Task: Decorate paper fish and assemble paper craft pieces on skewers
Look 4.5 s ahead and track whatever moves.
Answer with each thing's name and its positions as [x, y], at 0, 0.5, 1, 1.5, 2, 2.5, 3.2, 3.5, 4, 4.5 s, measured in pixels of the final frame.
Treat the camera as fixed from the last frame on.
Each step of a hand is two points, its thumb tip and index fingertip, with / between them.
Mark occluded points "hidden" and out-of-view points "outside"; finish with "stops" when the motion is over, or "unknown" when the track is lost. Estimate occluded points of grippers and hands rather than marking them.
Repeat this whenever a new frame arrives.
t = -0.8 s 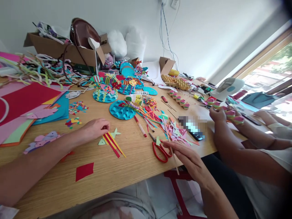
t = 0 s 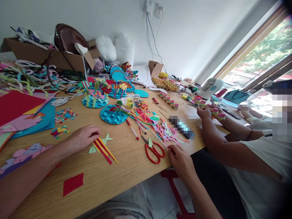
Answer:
red paper strip: hidden hidden hidden hidden hidden hidden hidden hidden [143, 111] [146, 106]
right hand: [169, 149]/[166, 150] [163, 138]/[161, 139] [152, 121]/[151, 122] [140, 115]/[138, 116] [141, 111]/[139, 112] [146, 110]/[143, 111] [140, 112]/[139, 113] [140, 110]/[140, 111] [142, 109]/[141, 110] [142, 99]/[144, 99]

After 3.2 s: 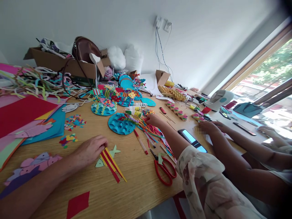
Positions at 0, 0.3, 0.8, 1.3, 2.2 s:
red paper strip: hidden hidden [151, 121] [156, 116] [154, 124]
left hand: [105, 145]/[107, 150] [105, 146]/[106, 150] [105, 146]/[106, 150] [105, 145]/[106, 150] [106, 133]/[108, 130]
right hand: [148, 122]/[146, 123] [148, 120]/[148, 121] [150, 119]/[148, 120] [152, 109]/[154, 109] [151, 117]/[153, 114]

